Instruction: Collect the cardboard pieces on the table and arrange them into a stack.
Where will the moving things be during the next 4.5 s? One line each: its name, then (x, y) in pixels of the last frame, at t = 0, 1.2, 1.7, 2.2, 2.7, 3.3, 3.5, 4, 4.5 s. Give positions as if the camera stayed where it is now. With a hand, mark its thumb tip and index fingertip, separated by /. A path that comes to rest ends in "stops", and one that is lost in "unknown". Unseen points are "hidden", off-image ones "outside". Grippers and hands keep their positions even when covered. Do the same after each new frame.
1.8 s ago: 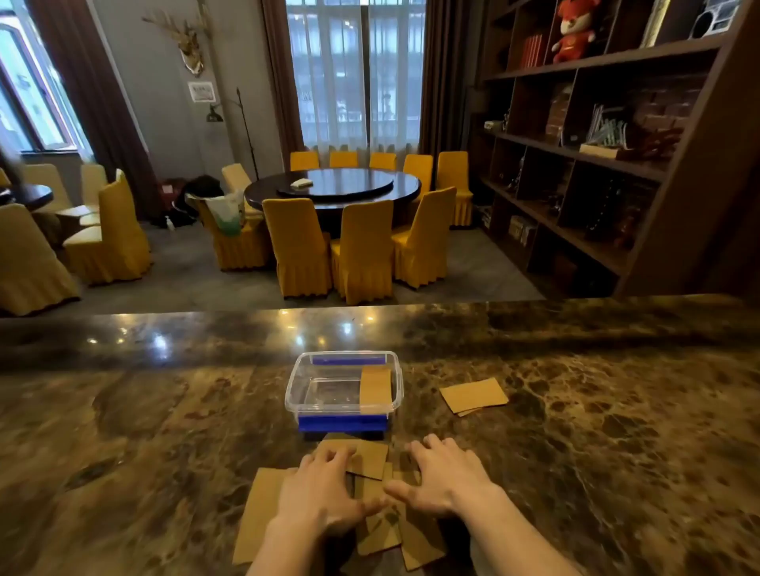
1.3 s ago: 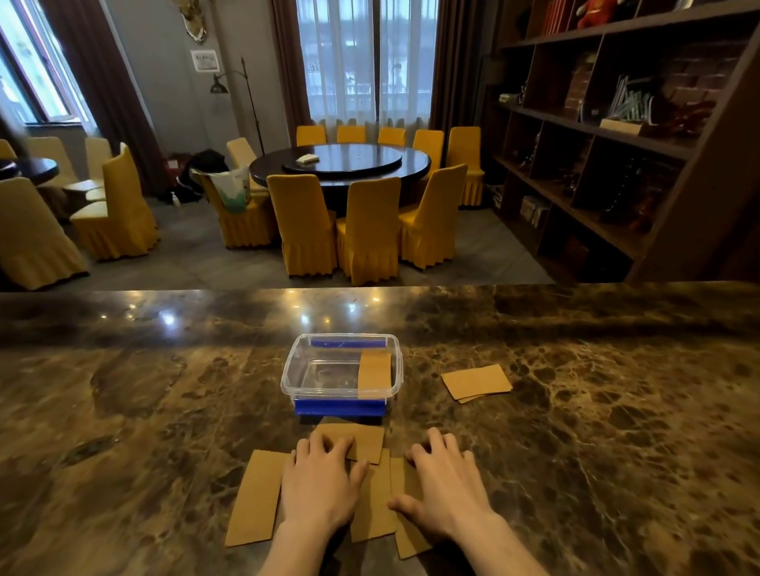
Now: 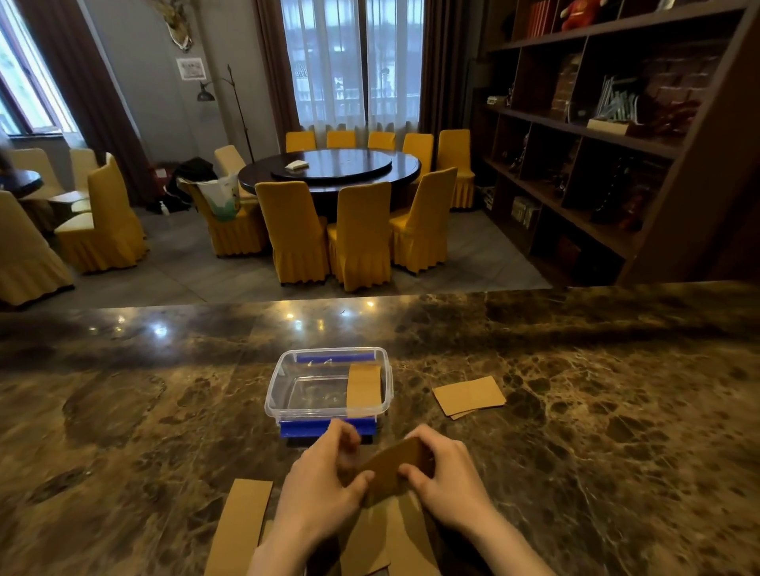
stack of brown cardboard pieces: (387, 464) (401, 469) (402, 457) (375, 464) (371, 461) (353, 470) (358, 463) (377, 460) (359, 459)
overlapping brown cardboard pieces: (384, 534) (384, 534) (404, 511) (312, 429) hidden hidden hidden hidden hidden
brown cardboard piece: (239, 528) (239, 528) (239, 528) (239, 528) (239, 528) (250, 502) (252, 474) hidden hidden
left hand: (377, 476)/(363, 444) (390, 456)/(390, 441) (429, 533)/(375, 477) (288, 440)/(296, 408) (357, 475)/(372, 433) (275, 488)/(238, 461) (262, 484)/(264, 442) (356, 460)/(377, 429) (344, 475)/(346, 440)
right hand: (400, 468)/(399, 451) (417, 464)/(403, 444) (433, 453)/(420, 445) (408, 455)/(396, 447) (387, 462)/(381, 415) (374, 461)/(362, 439) (376, 458)/(364, 439) (385, 465)/(379, 429) (379, 462)/(369, 441)

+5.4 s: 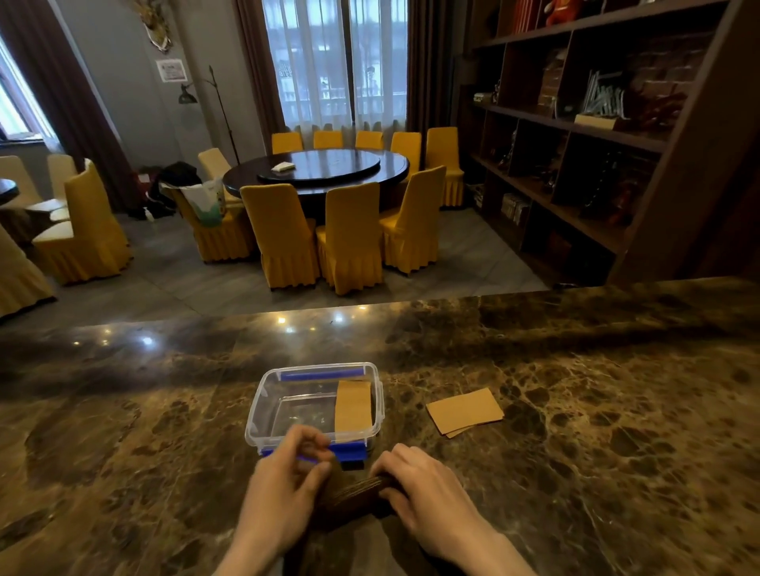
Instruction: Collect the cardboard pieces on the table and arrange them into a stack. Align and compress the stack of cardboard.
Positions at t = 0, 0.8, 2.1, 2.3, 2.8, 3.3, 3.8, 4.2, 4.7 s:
stack of brown cardboard pieces: (355, 498) (476, 397) (457, 413) (437, 443) (350, 509) (355, 516) (345, 511) (349, 510) (352, 520)
pair of brown cardboard pieces: (464, 411) (469, 380) hidden hidden hidden hidden hidden hidden hidden
left hand: (323, 474)/(328, 452) (465, 406)/(459, 384) (453, 433)/(452, 398) (438, 458)/(438, 426) (343, 521)/(355, 464) (353, 513)/(359, 454) (334, 490)/(328, 488) (331, 483)/(328, 486) (311, 481)/(316, 473)
right hand: (381, 485)/(367, 468) (488, 399)/(488, 375) (472, 414)/(463, 387) (449, 449)/(438, 420) (349, 535)/(345, 484) (351, 537)/(360, 468) (351, 520)/(357, 455) (392, 465)/(370, 475) (380, 475)/(378, 506)

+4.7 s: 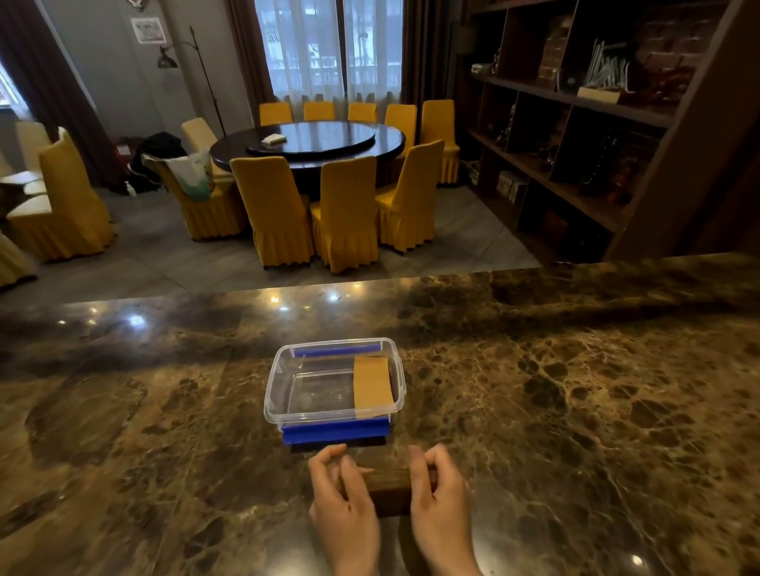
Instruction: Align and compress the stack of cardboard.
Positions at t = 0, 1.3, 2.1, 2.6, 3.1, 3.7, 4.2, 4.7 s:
stack of brown cardboard pieces: (388, 492) (386, 489) (391, 458) (389, 474) (402, 469) (401, 471) stops
left hand: (343, 453)/(350, 446) (341, 449)/(361, 444) (405, 466)/(391, 443) (373, 443)/(379, 410) (382, 437)/(393, 451) (379, 441)/(393, 461) (389, 434)/(398, 449) (395, 489)/(392, 454)
right hand: (414, 447)/(413, 478) (392, 443)/(400, 474) (420, 412)/(404, 411) (404, 426)/(388, 446) (407, 434)/(395, 456) (403, 434)/(394, 452) (408, 432)/(388, 460) (412, 416)/(386, 449)

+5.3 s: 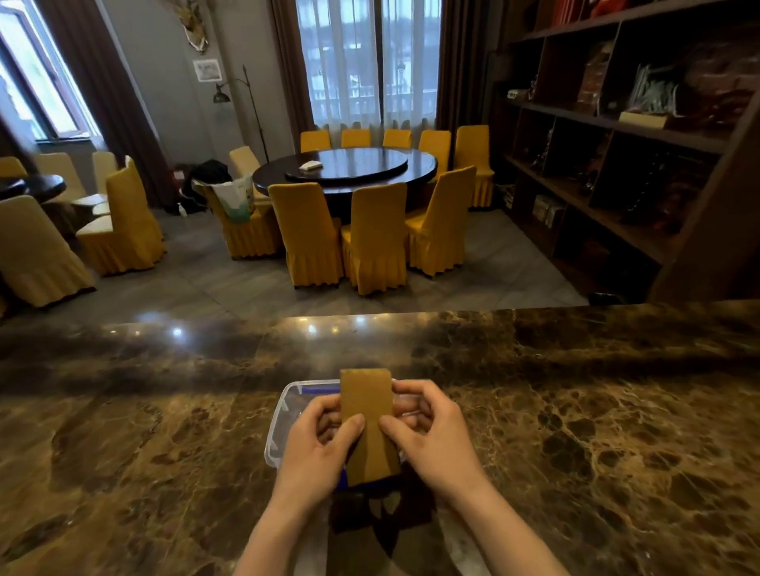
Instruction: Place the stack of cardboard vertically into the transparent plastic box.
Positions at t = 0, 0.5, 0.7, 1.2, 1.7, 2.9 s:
stack of brown cardboard pieces: (369, 425) (343, 415) (342, 421) (342, 431) stops
left hand: (359, 421)/(354, 403) (336, 404)/(319, 391) (338, 410)/(322, 394) (336, 419)/(311, 387) (341, 428)/(316, 402) (346, 436)/(351, 411)
right hand: (382, 421)/(390, 391) (352, 408)/(364, 382) (352, 413)/(358, 390) (349, 427)/(359, 403) (344, 428)/(355, 407) (357, 446)/(346, 427)

